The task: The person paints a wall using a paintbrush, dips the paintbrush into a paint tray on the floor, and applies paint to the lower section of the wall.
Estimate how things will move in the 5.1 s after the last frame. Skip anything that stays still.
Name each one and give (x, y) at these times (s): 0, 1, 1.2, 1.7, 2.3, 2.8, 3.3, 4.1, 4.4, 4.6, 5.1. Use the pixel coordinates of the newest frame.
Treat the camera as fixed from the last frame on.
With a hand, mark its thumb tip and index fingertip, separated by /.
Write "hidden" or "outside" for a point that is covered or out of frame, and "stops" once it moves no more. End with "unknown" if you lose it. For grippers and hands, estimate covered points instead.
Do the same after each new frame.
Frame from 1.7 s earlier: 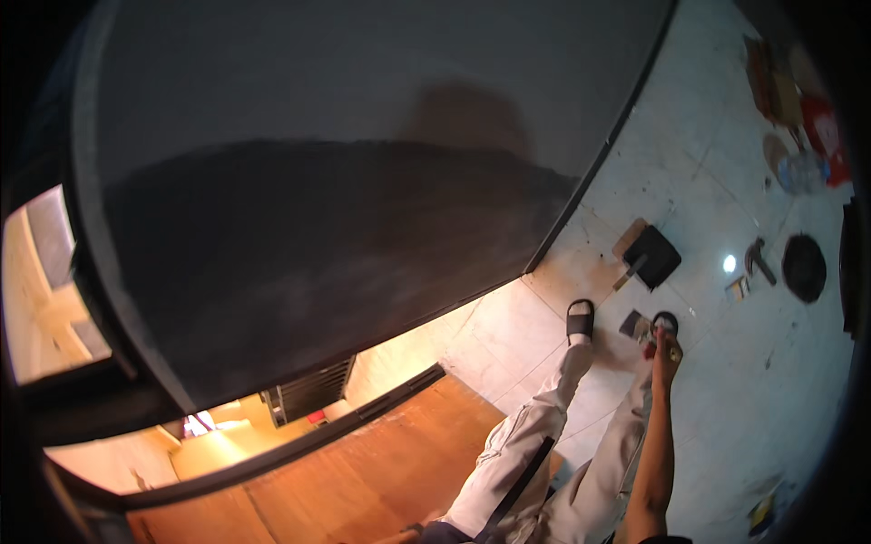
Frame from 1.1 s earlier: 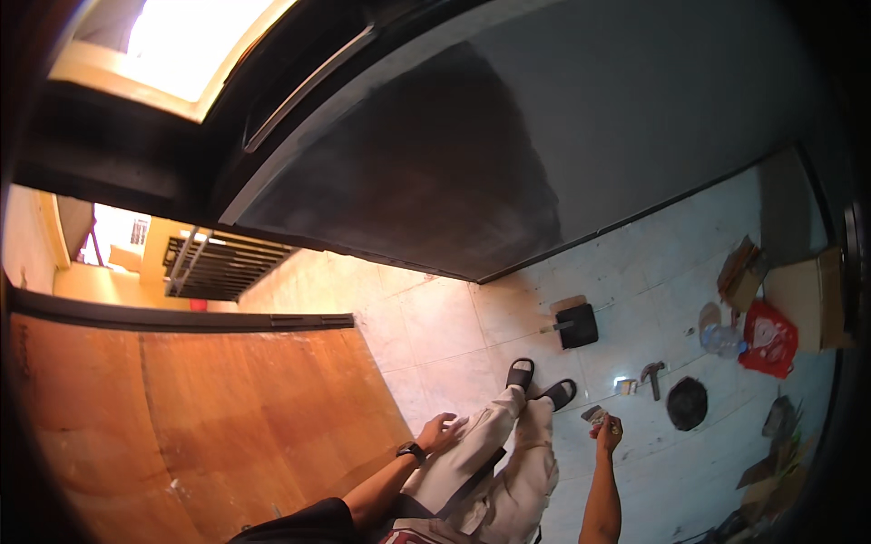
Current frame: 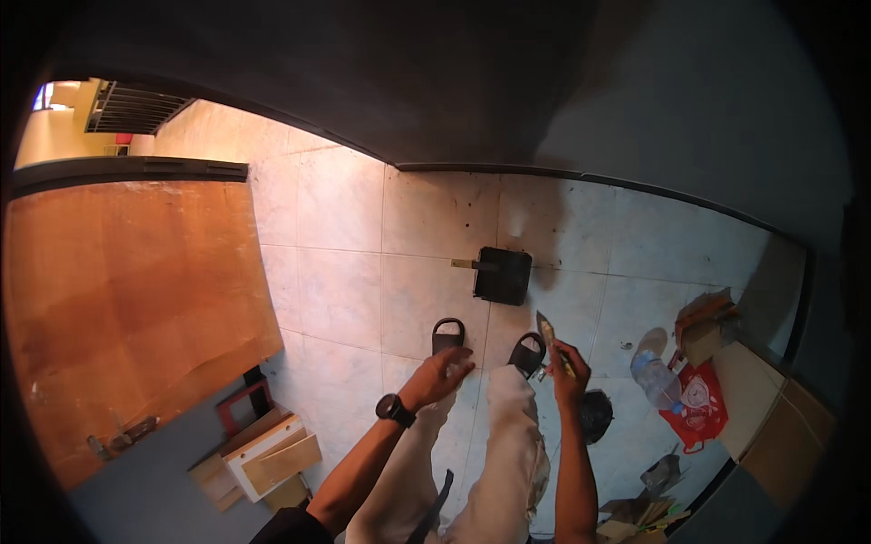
paintbrush with green and yellow handle: (555, 348) (523, 289) (517, 295) (517, 299) (515, 300) (516, 298) (526, 294) (518, 301) (519, 300) (521, 292) (516, 299)
left hand: (470, 367)/(468, 354) (488, 397)/(494, 380) (483, 403)/(492, 388) (476, 402)/(487, 388) (444, 418)/(447, 414) (450, 448)/(423, 460) (457, 390)/(466, 382) (472, 422)/(496, 400) (485, 407)/(506, 399) (483, 413)/(501, 404) (473, 417)/(489, 406)
right hand: (552, 351)/(554, 344) (532, 292)/(529, 291) (524, 294)/(522, 294) (519, 299)/(521, 299) (516, 300)/(518, 300) (521, 298)/(519, 297) (531, 300)/(533, 293) (523, 302)/(524, 301) (524, 300)/(525, 299) (523, 296)/(525, 292) (519, 302)/(520, 298)

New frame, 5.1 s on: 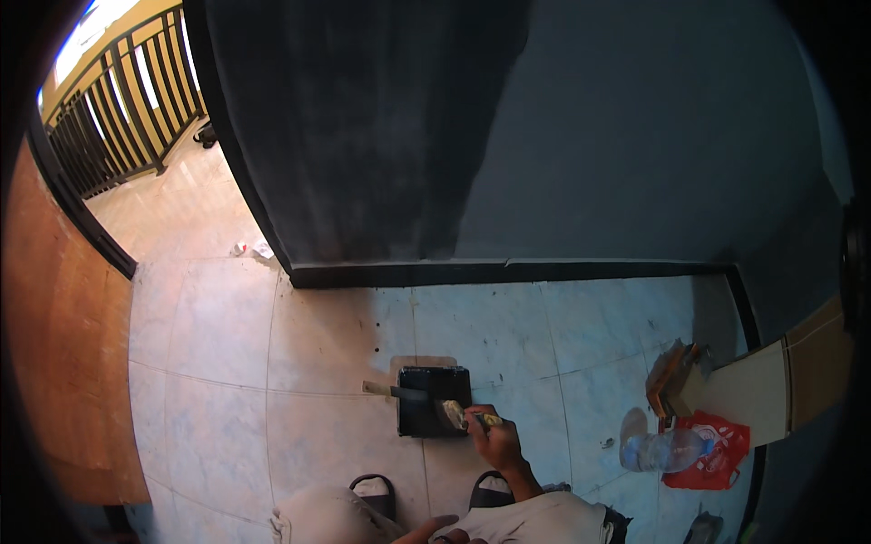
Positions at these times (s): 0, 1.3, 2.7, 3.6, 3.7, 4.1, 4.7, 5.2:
paintbrush with green and yellow handle: (463, 416) (464, 408) (503, 403) (515, 394) (509, 388) (495, 383) (501, 378) (509, 378)
right hand: (468, 418)/(468, 414) (466, 406)/(469, 406) (522, 394)/(517, 398) (536, 381)/(530, 387) (533, 373)/(527, 382) (516, 356)/(514, 383) (521, 351)/(516, 373) (530, 351)/(524, 374)

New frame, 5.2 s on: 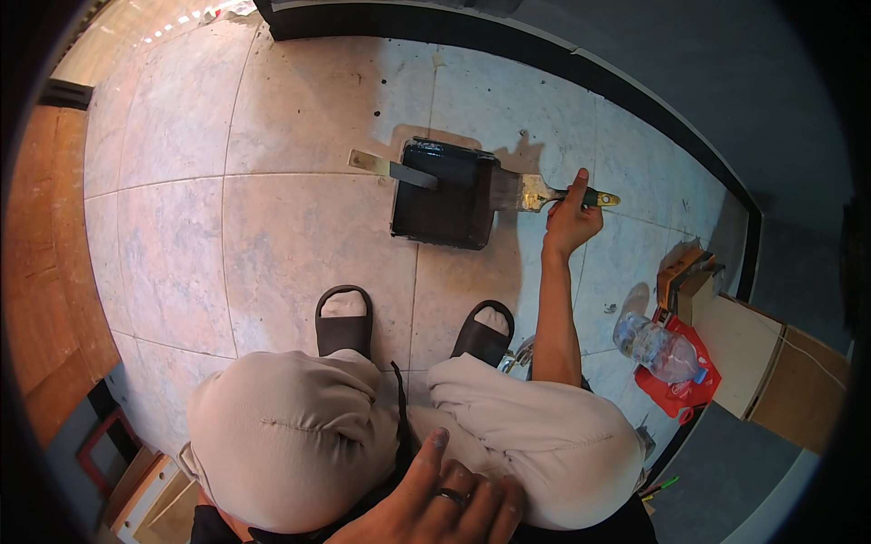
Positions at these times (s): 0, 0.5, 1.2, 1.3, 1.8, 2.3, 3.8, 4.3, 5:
paintbrush with green and yellow handle: (547, 194) (593, 202) (597, 111) (576, 104) (540, 69) (539, 64) (533, 68) (586, 21) (537, 57)
left hand: (471, 517)/(507, 489) (455, 524)/(482, 479) (459, 400)/(527, 344) (407, 375)/(465, 308) (321, 435)/(305, 305) (400, 389)/(410, 279) (332, 369)/(361, 273) (341, 381)/(390, 283) (350, 390)/(404, 293)
right hand: (584, 170)/(567, 196) (635, 201)/(613, 213) (626, 151)/(610, 132) (604, 144)/(589, 125) (553, 93)/(544, 75) (545, 87)/(544, 74) (541, 91)/(534, 78) (600, 57)/(591, 37) (548, 79)/(539, 68)

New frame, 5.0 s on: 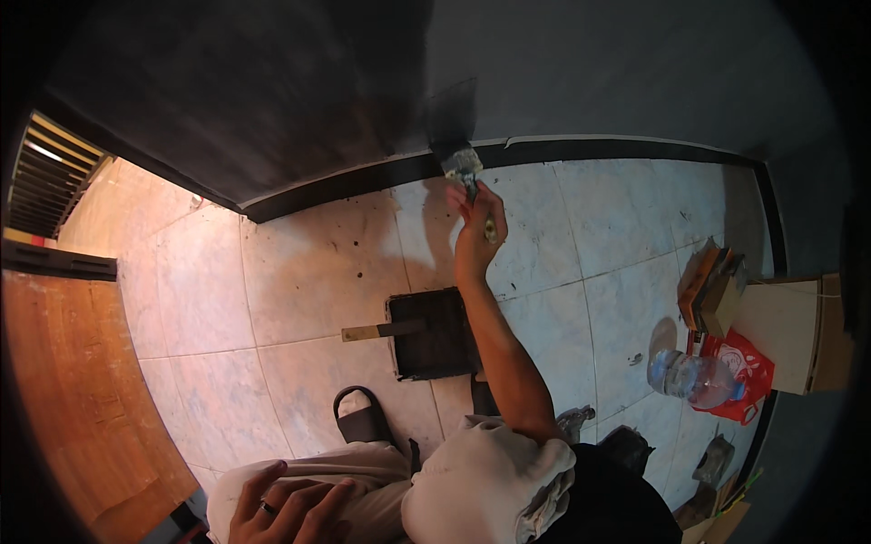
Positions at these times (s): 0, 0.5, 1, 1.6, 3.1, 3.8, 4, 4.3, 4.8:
paintbrush with green and yellow handle: (467, 174) (478, 131) (467, 185) (471, 140) (472, 177) (457, 188) (443, 192) (448, 158) (455, 183)
right hand: (483, 194)/(474, 183) (506, 171)/(491, 148) (483, 200)/(473, 188) (491, 175)/(479, 153) (488, 198)/(478, 184) (458, 211)/(460, 194) (452, 217)/(451, 196) (459, 183)/(453, 159) (460, 209)/(460, 189)

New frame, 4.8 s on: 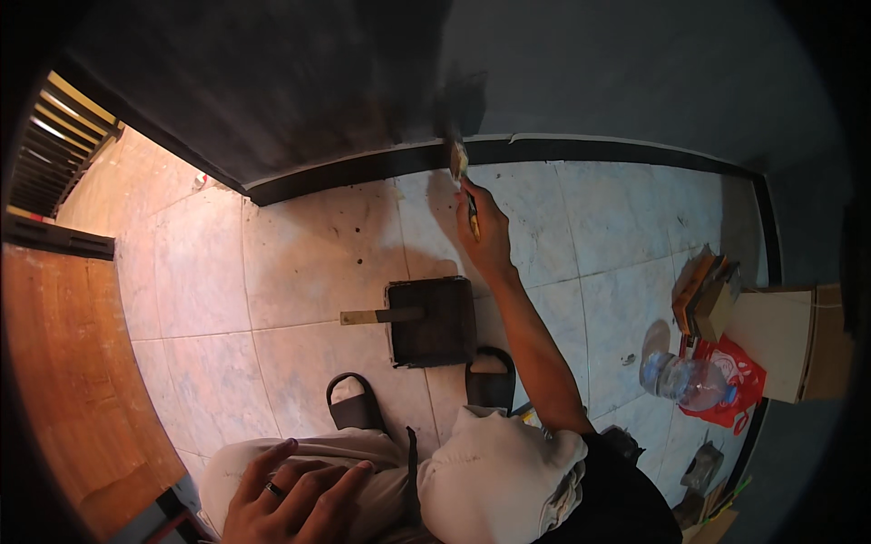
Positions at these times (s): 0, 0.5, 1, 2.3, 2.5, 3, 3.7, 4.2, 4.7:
paintbrush with green and yellow handle: (461, 174) (504, 106) (481, 186) (495, 311) (501, 310) (518, 311) (515, 332) (522, 340) (564, 316)
left hand: (338, 503)/(362, 464) (342, 504)/(371, 464) (333, 497)/(355, 458) (296, 471)/(310, 429) (295, 475)/(310, 431) (303, 478)/(316, 429) (306, 478)/(319, 430) (304, 477)/(316, 429) (296, 471)/(310, 422)
right hand: (465, 200)/(465, 180) (532, 135)/(516, 114) (505, 206)/(494, 194) (502, 313)/(500, 310) (516, 304)/(513, 307) (531, 306)/(529, 307) (560, 307)/(536, 333) (565, 314)/(544, 339) (619, 302)/(590, 316)

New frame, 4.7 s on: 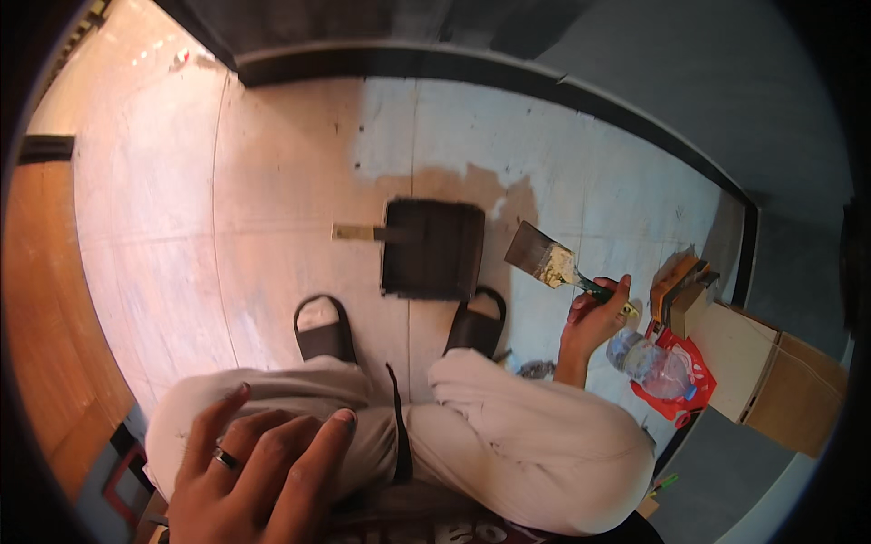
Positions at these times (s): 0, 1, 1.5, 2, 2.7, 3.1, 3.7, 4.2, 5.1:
paintbrush with green and yellow handle: (572, 276) (584, 43) (562, 62) (568, 50) (551, 86) (654, 19) (620, 40) (727, 1) hidden
left hand: (313, 469)/(342, 410) (323, 468)/(351, 419) (327, 455)/(351, 409) (329, 469)/(358, 423) (322, 454)/(349, 412) (347, 465)/(374, 411) (340, 472)/(367, 423) (339, 450)/(367, 404) (335, 463)/(362, 422)
right hand: (630, 279)/(598, 283) (592, 62)/(588, 49) (559, 94)/(564, 75) (582, 72)/(575, 55) (561, 111)/(557, 91) (683, 54)/(664, 26) (640, 73)/(625, 51) (751, 57)/(726, 12) unknown

